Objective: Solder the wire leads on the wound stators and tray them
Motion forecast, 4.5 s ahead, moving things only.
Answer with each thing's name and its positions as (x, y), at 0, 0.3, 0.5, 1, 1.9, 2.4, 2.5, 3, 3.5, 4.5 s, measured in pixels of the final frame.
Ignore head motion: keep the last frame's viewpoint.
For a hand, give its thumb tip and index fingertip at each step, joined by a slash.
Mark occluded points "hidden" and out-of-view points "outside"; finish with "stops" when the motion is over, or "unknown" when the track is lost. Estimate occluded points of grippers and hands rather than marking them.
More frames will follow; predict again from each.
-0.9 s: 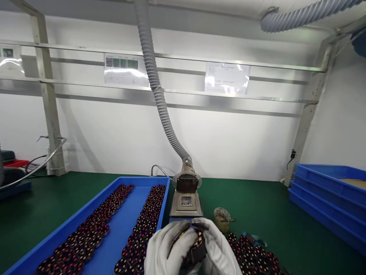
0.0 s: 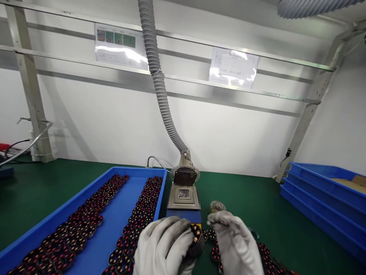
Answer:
black stator with copper windings: (194, 240) (195, 234) (189, 236) (190, 238) (195, 235) (192, 238) (192, 237) (192, 242) (184, 239) (180, 245)
left hand: (182, 242)/(189, 234) (192, 247)/(196, 224) (181, 234)/(190, 232) (196, 253)/(198, 227) (190, 251)/(191, 219) (165, 226)/(166, 224) (174, 237)/(176, 227) (182, 238)/(183, 238) (187, 233)/(187, 213) (180, 228)/(177, 222)
right hand: (232, 238)/(224, 219) (198, 237)/(191, 220) (192, 239)/(188, 223) (198, 232)/(185, 221) (206, 224)/(188, 224) (203, 228)/(190, 227) (201, 231)/(189, 227) (198, 249)/(189, 226) (187, 252)/(190, 238) (187, 252)/(185, 249)

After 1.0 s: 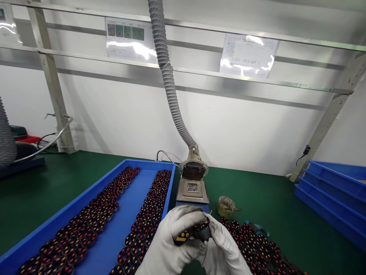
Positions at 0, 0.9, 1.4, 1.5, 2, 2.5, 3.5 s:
black stator with copper windings: (201, 229) (206, 227) (203, 230) (203, 229) (203, 233) (195, 230) (191, 235)
left hand: (208, 244)/(209, 220) (201, 242)/(202, 212) (177, 216)/(178, 215) (185, 227)/(187, 218) (193, 229)/(195, 229) (198, 225)/(198, 206) (191, 219)/(188, 214)
right hand: (210, 224)/(196, 213) (217, 218)/(198, 216) (215, 221)/(201, 219) (212, 224)/(200, 219) (209, 241)/(199, 218) (198, 242)/(201, 230) (197, 242)/(196, 239)

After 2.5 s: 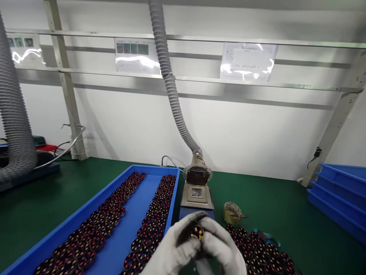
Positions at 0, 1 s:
left hand: (200, 230)/(200, 211) (193, 224)/(190, 219)
right hand: (201, 248)/(203, 235) (200, 249)/(198, 244)

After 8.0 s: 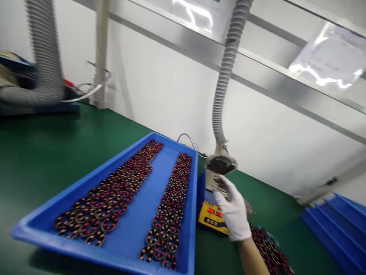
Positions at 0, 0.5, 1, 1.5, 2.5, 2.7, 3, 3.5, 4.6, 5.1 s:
black stator with red windings: hidden hidden (326, 259) (306, 254) (294, 257) (286, 244) (285, 237) (279, 236) (282, 241) (288, 243)
right hand: (214, 186)/(216, 175) (238, 246)/(240, 246) (359, 274)/(307, 227) (333, 266)/(298, 241) (343, 253)/(340, 247) (317, 261)/(286, 225) (292, 240)/(269, 219) (274, 232)/(263, 218) (280, 238)/(265, 221) (299, 238)/(273, 223)

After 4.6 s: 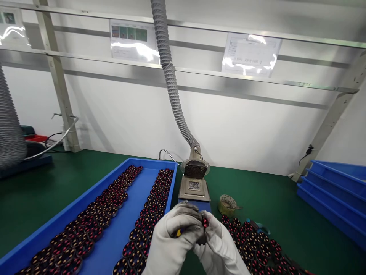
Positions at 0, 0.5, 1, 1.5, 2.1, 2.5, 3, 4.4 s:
black stator with red windings: (201, 228) (208, 229) (200, 230) (203, 228) (203, 230) (203, 221) (199, 235) (197, 235)
left hand: (199, 225)/(201, 231) (209, 248)/(214, 220) (201, 223)/(199, 224) (192, 229)/(195, 228) (187, 225)/(191, 227) (191, 228)/(197, 232) (191, 215)/(195, 213) (190, 210)/(186, 203)
right hand: (203, 226)/(200, 214) (217, 220)/(202, 213) (206, 218)/(203, 218) (208, 217)/(201, 213) (209, 223)/(204, 214) (207, 225)/(205, 209) unknown

